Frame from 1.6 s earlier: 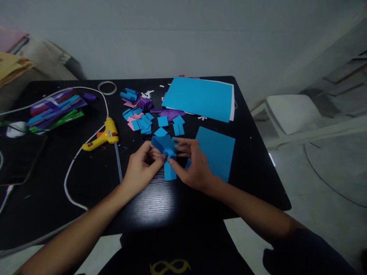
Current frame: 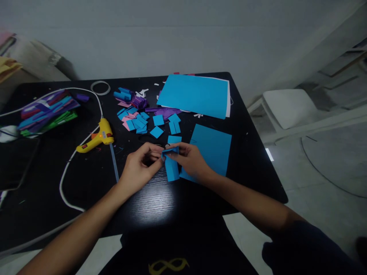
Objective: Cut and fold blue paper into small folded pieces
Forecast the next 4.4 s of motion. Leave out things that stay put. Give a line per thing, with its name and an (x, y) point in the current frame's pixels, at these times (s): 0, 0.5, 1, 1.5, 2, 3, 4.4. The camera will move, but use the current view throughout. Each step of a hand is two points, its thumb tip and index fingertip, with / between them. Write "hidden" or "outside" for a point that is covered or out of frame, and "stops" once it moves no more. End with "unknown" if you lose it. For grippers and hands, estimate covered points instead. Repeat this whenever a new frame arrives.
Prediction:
folded blue paper strip: (171, 160) (172, 159) (169, 158) (166, 160) (163, 161) (162, 163) (165, 158)
left hand: (177, 161)/(176, 155) (178, 163)/(175, 156) (179, 159)/(177, 155) (174, 157)/(176, 154) (171, 157)/(173, 153) (173, 155)/(172, 153) (173, 154)/(174, 151)

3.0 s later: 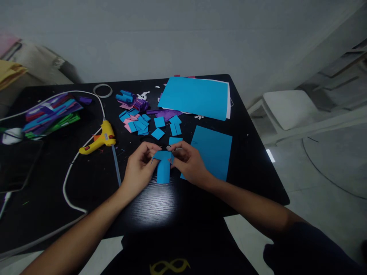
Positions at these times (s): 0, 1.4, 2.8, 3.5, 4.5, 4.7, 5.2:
left hand: (174, 156)/(173, 154) (175, 155)/(175, 152) (174, 159)/(176, 157) (176, 161)/(176, 158) stops
right hand: (176, 161)/(182, 155) (184, 155)/(182, 150) (181, 159)/(181, 156) stops

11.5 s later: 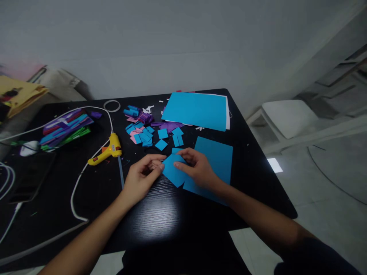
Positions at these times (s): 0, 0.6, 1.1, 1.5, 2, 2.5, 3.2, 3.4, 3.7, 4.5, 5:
folded blue paper strip: (175, 170) (174, 173) (174, 172) (174, 175) (171, 169) (169, 168) (173, 162) (172, 162) (171, 159) (171, 169) (174, 174)
left hand: (178, 168)/(180, 162) (180, 170)/(179, 168) (173, 169)/(177, 170) (177, 174)/(179, 173) (175, 170)/(176, 171) (175, 165)/(174, 165) (180, 177)/(178, 170) (179, 175)/(177, 170) (176, 171)/(175, 171) (179, 169)/(170, 162) (180, 168)/(177, 166)
right hand: (185, 168)/(188, 160) (185, 170)/(187, 165) (193, 165)/(187, 165) (183, 172)/(186, 169) (188, 163)/(192, 162) (183, 177)/(183, 172) (183, 178)/(184, 167) (183, 178)/(184, 170) (184, 171)/(189, 169) (177, 188)/(180, 182) (178, 183)/(178, 183)

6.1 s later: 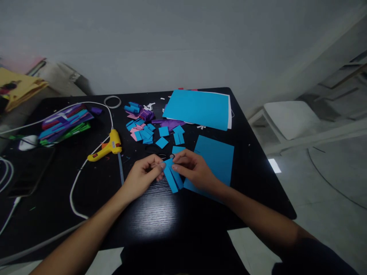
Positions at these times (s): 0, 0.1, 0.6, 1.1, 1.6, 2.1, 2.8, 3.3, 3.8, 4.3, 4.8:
folded blue paper strip: (173, 175) (173, 176) (170, 176) (169, 174) (170, 172) (172, 168) (171, 165) (170, 166) (168, 172) (169, 172) (168, 169)
left hand: (181, 167)/(177, 173) (181, 167)/(178, 171) (180, 166)/(175, 167) (180, 170)/(175, 164) (181, 172)/(181, 167) (180, 170)/(179, 172) (183, 173)/(181, 164) (185, 171)/(181, 174) (177, 165)/(180, 161) (178, 168)/(181, 165) (178, 169)/(181, 163)
right hand: (183, 170)/(187, 166) (182, 171)/(186, 169) (186, 169)/(182, 167) (181, 180)/(185, 165) (183, 169)/(189, 167) (187, 163)/(188, 163) (187, 161)/(188, 162) (186, 162)/(189, 156) (187, 166)/(187, 164) (188, 170)/(185, 162) (186, 169)/(188, 164)

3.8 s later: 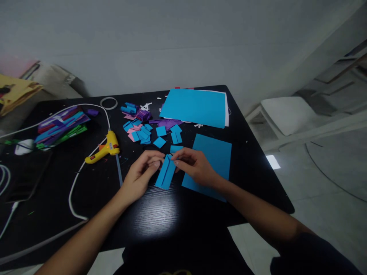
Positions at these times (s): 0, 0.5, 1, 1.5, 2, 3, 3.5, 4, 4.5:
folded blue paper strip: (166, 172) (167, 172) (166, 169) (167, 169) (167, 165) (169, 163) (168, 175) (168, 174) (169, 171)
left hand: (175, 164)/(178, 160) (176, 168)/(179, 165) (176, 168)/(179, 163) (179, 169)/(175, 169) (177, 169)/(174, 163) (172, 169)/(175, 163) (176, 169)/(178, 170) (172, 173)/(180, 175) (179, 171)/(179, 167)
right hand: (185, 165)/(185, 164) (186, 169)/(183, 161) (184, 168)/(186, 163) (182, 169)/(184, 165) (184, 168)/(184, 160) (181, 168)/(184, 171) (183, 169)/(183, 167) (181, 171)/(181, 165) (182, 171)/(182, 164)

